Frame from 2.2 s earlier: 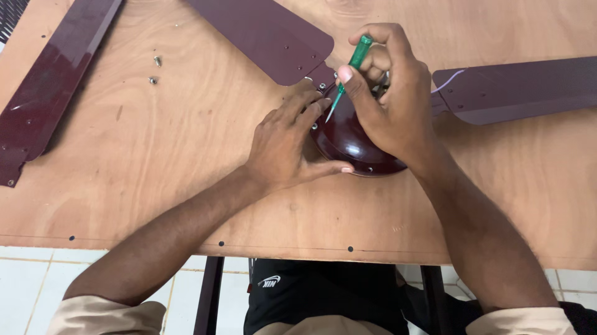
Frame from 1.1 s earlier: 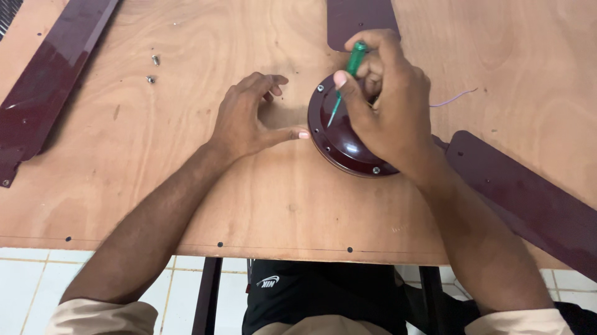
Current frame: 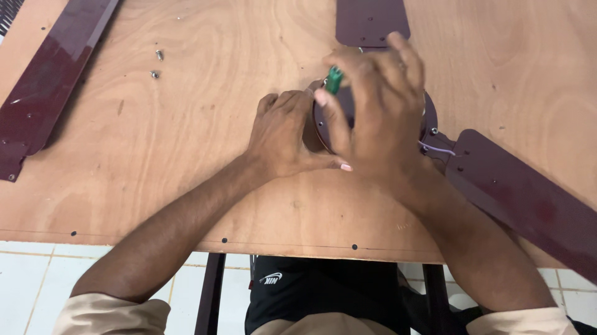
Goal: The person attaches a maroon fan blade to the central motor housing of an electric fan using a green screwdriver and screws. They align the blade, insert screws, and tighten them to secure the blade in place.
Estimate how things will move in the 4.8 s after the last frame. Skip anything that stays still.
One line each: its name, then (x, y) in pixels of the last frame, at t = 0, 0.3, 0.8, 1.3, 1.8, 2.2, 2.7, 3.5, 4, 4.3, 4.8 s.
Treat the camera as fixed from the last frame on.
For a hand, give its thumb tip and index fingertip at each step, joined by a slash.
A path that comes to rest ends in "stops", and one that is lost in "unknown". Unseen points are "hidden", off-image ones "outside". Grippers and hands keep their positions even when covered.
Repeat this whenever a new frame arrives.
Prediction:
green screwdriver: (332, 86) (269, 145) (364, 42) (352, 52) (359, 61) (360, 62) (360, 61) (349, 66) (351, 64) (354, 66) (355, 68)
maroon fan motor housing with blades: (374, 114) (373, 110) (372, 110) (371, 109) (367, 110) (367, 110) (367, 109) (365, 105) stops
left hand: (342, 169)/(315, 96) (323, 127)/(317, 76) (341, 167)/(310, 82) (342, 165)/(311, 80) (340, 169)/(313, 75) (335, 162)/(309, 76) (323, 153)/(311, 77) (319, 143)/(308, 77) (321, 138)/(305, 78) (322, 136)/(308, 81) (190, 67)/(181, 46)
right hand: (318, 92)/(328, 62) (264, 143)/(266, 124) (364, 48)/outside (350, 58)/(340, 25) (357, 56)/(359, 30) (356, 54)/(359, 29) (355, 48)/(361, 28) (346, 61)/(353, 36) (343, 61)/(358, 37) (348, 59)/(363, 34) (352, 57)/(361, 28)

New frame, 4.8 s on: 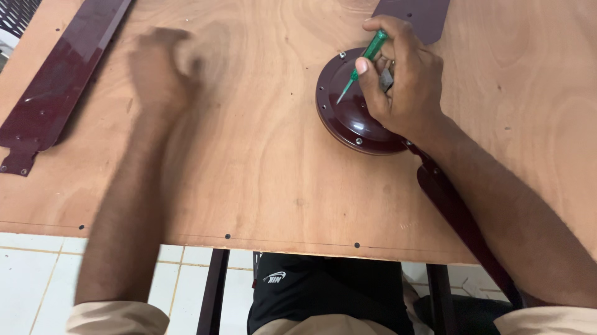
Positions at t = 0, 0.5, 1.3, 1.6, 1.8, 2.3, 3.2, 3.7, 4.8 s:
maroon fan blade: (65, 67) (75, 52) (90, 63) (97, 47) (87, 26) (173, 69) (178, 92) (174, 90) (161, 112)
left hand: (195, 62)/(186, 40) (67, 77)/(36, 80) (74, 68)/(45, 68) (70, 60)/(70, 61) (74, 43)/(74, 41) (204, 94)/(180, 96) (200, 155)/(181, 108) (218, 155)/(221, 54) (137, 63)/(128, 38)

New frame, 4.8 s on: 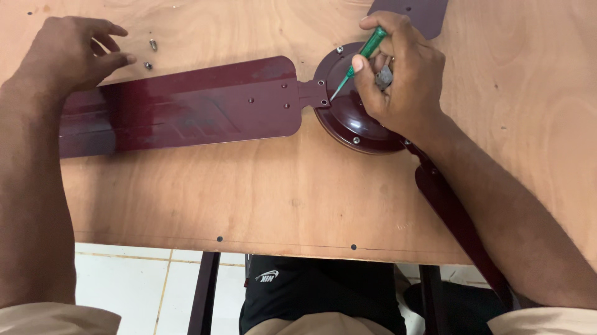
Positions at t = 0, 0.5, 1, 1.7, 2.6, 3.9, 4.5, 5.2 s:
small silver screw: (147, 66) (144, 56) hidden hidden (308, 189) stops
left hand: (127, 60)/(118, 34) (142, 57)/(133, 50) (151, 45)/(154, 43) (292, 174)/(303, 175) (266, 149)/(258, 50) (264, 155)/(257, 67) stops

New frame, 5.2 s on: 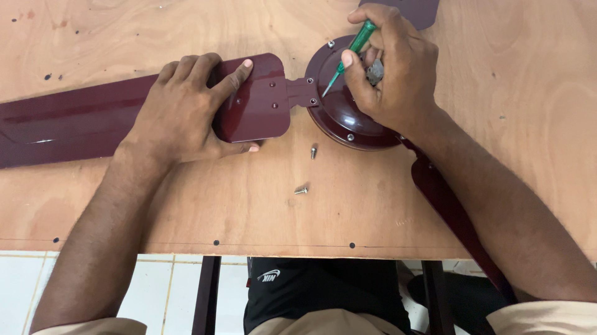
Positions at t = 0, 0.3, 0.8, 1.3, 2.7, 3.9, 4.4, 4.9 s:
left hand: (257, 157)/(243, 67) (255, 157)/(239, 67) (258, 160)/(242, 68) (256, 161)/(242, 69) (259, 158)/(245, 69) (271, 146)/(259, 78) (298, 166)/(313, 143) (301, 171)/(304, 164)

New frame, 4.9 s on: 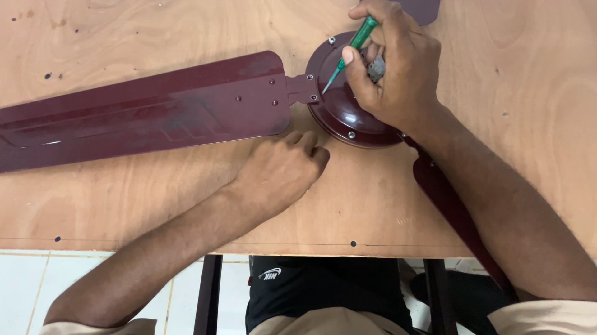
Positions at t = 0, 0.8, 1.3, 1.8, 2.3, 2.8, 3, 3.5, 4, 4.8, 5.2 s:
green screwdriver: (349, 51) (346, 53) (347, 53) (348, 51) (344, 54) (328, 57) (323, 51) (327, 55) stops
left hand: (300, 169)/(303, 162) (314, 97)/(314, 93) (314, 102)/(311, 97) (315, 103)/(318, 51) (316, 102)/(319, 53) (317, 98)/(316, 58) (316, 100)/(317, 57) (287, 82)/(276, 41) (282, 79)/(266, 49) (282, 80)/(266, 53) (283, 80)/(267, 54)
right hand: (352, 45)/(358, 16) (349, 45)/(355, 17) (351, 45)/(356, 19) (345, 45)/(360, 15) (338, 55)/(351, 19) (322, 62)/(324, 23) (312, 58)/(321, 17) (326, 49)/(325, 15) (312, 60)/(335, 15) (321, 61)/(328, 19) (324, 58)/(335, 23)

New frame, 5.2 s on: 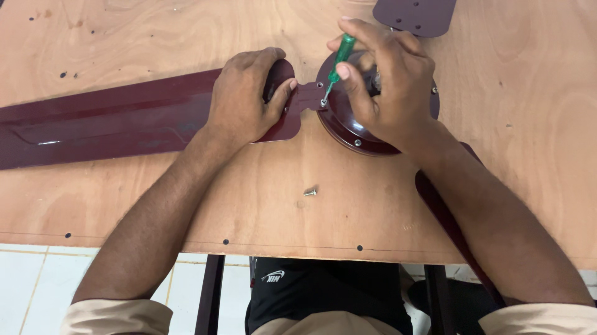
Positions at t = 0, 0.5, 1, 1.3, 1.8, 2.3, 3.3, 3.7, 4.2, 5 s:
right hand: (337, 64)/(351, 31) (336, 67)/(342, 37) (333, 74)/(346, 28) (328, 61)/(343, 26) (340, 56)/(362, 19) (340, 66)/(354, 36) (347, 66)/(348, 40) (333, 69)/(347, 42) (337, 66)/(346, 33) (334, 72)/(343, 39)

